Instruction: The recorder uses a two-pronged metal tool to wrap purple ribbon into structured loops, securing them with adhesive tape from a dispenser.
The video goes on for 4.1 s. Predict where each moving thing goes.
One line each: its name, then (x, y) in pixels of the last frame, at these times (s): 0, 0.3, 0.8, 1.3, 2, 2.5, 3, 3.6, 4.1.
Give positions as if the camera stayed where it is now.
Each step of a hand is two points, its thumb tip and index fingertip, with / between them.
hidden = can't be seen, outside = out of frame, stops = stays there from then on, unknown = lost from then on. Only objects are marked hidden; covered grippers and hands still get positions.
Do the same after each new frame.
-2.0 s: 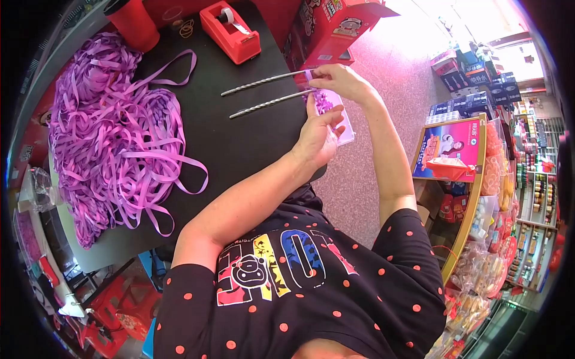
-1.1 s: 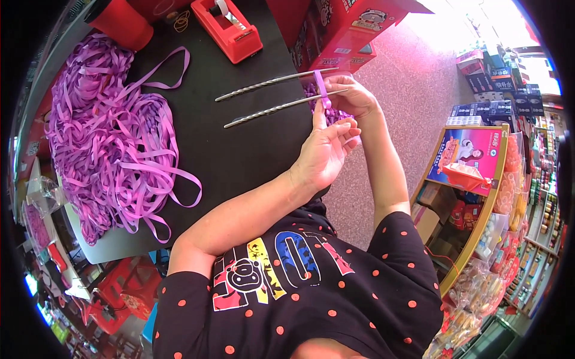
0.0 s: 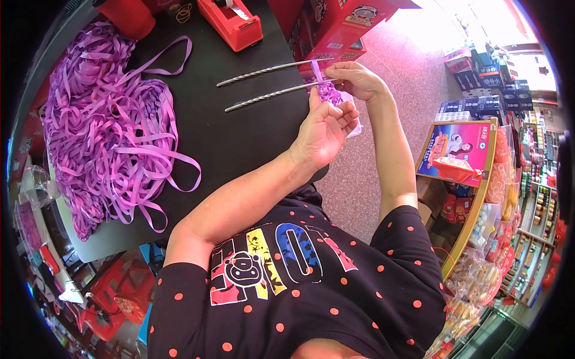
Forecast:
purple ribbon: (319, 76) (318, 77) (319, 75) (319, 71) (339, 67) hidden hidden hidden hidden
purple ribbon: hidden hidden hidden hidden hidden (118, 148) (50, 239) (198, 132) (210, 142)
left hand: (340, 112)/(328, 81) (337, 112)/(328, 81) (339, 114)/(330, 81) (345, 120)/(328, 79) (261, 193)/(280, 172) (120, 147)/(111, 139) unknown
right hand: (328, 70)/(323, 74) (316, 75)/(307, 78) (330, 66)/(323, 68) (321, 73)/(317, 79) (340, 56)/(331, 52) (352, 100)/(348, 99) (382, 107)/(377, 90) (169, 94)/(162, 103) (334, 15)/(295, 6)

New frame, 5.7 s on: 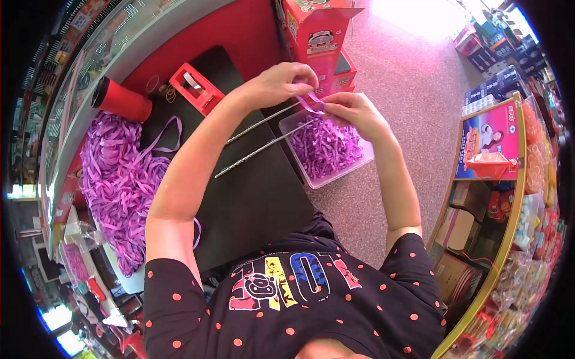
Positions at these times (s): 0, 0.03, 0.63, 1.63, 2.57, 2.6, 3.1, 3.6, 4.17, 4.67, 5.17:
purple ribbon: (311, 102) (306, 103) (283, 115) (287, 124) (291, 130) (290, 128) (294, 123) (298, 122) (289, 126) (294, 130) (295, 132)
left hand: (313, 89)/(312, 89) (306, 88)/(306, 88) (274, 108)/(270, 105) (280, 114)/(278, 110) unknown
right hand: (328, 106)/(323, 108) (322, 106)/(317, 109) (290, 116)/(286, 121) (295, 112)/(291, 107) (303, 139)/(305, 135) (304, 137)/(306, 134) (308, 134)/(312, 134) (321, 121)/(321, 122) (307, 133)/(306, 133) (310, 140)/(314, 139) (309, 148)/(311, 149)

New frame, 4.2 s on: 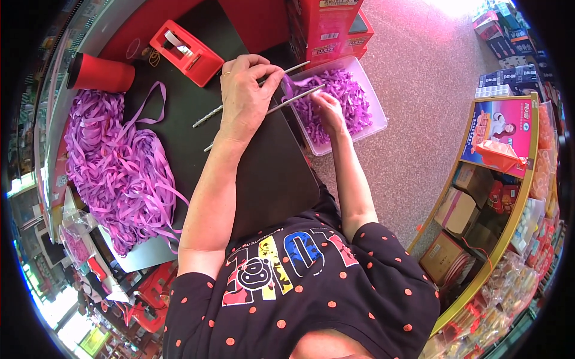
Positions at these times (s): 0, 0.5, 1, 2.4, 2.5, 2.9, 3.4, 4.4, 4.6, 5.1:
purple ribbon: (293, 87) (298, 90) (299, 93) (314, 126) (320, 134) (325, 141) (335, 116) (312, 79) (310, 83) (314, 111)
right hand: (313, 96)/(311, 95) (315, 102)/(319, 102) (313, 111)/(315, 112) (339, 188)/(343, 183) (344, 201)/(351, 197) (352, 218)/(360, 207) (446, 223)/(447, 157) (295, 45)/(287, 44) (331, 106)/(321, 98) (379, 161)/(360, 138)

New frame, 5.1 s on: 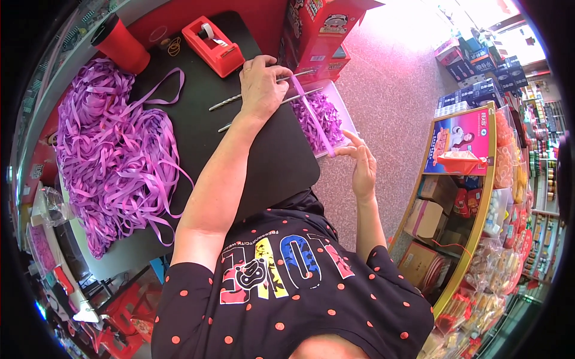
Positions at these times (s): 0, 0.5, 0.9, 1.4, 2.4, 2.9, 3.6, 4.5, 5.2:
purple ribbon: (310, 109) (301, 83) (292, 76) (296, 88) (297, 86) (297, 84) (308, 82) (289, 92) (302, 87)
piece of clear tape: hidden hidden hidden hidden hidden hidden (230, 34) hidden (329, 87)
left hand: (283, 83)/(289, 75) (281, 83)/(284, 77) (282, 85)/(284, 79) (284, 85)/(285, 79) (298, 88)/(321, 84) (296, 90)/(314, 86) (307, 90)/(327, 88) (308, 88)/(328, 88) (328, 101)/(311, 90)
right hand: (364, 145)/(345, 132) (361, 41)/(329, 25) (305, 34)/(288, 32) (323, 87)/(309, 79) (334, 84)/(320, 88) (267, 36)/(267, 34) (232, 32)/(238, 35) (255, 55)/(261, 57) (327, 80)/(331, 98)

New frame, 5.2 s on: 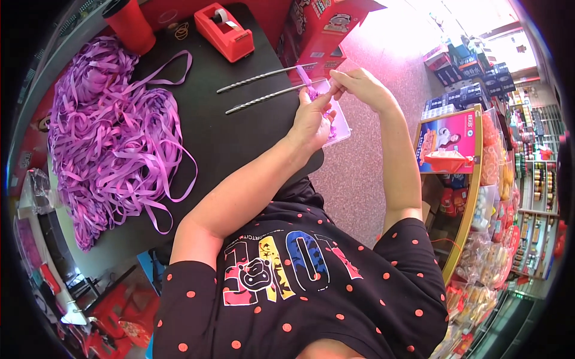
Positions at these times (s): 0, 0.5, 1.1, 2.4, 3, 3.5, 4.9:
piece of clear tape: (332, 80) (335, 78) (340, 92) (341, 95) (335, 98) (340, 93) (308, 70)
left hand: (331, 92)/(312, 82) (332, 96)/(311, 82) (332, 94)/(314, 82) (340, 100)/(312, 82) (336, 99)/(309, 81) stops
right hand: (331, 72)/(333, 90) (348, 72)/(339, 76) (369, 81)/(347, 87) (369, 83)/(348, 86) (340, 104)/(337, 95) (351, 93)/(347, 91) (315, 71)/(315, 74)

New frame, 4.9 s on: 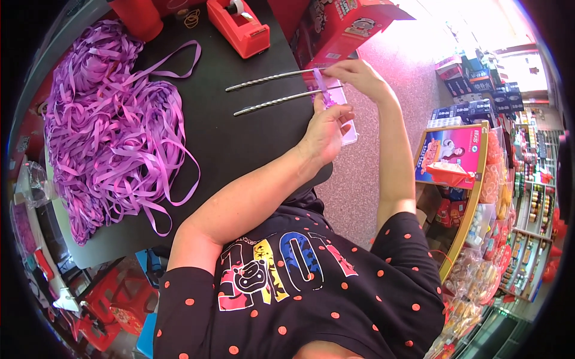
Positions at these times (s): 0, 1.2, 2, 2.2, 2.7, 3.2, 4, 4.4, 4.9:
left hand: (349, 108)/(330, 87) (342, 112)/(322, 93) (340, 113)/(330, 90) (340, 111)/(329, 89) (338, 108)/(331, 91) (338, 106)/(329, 91) (348, 130)/(325, 89) (347, 125)/(329, 87) (356, 147)/(362, 126)
right hand: (330, 74)/(329, 77) (319, 85)/(303, 88) (331, 76)/(321, 83) (335, 73)/(326, 82) (316, 82)/(308, 85) (312, 84)/(301, 87) (319, 84)/(325, 86) (318, 79)/(316, 84) (320, 66)/(313, 63)

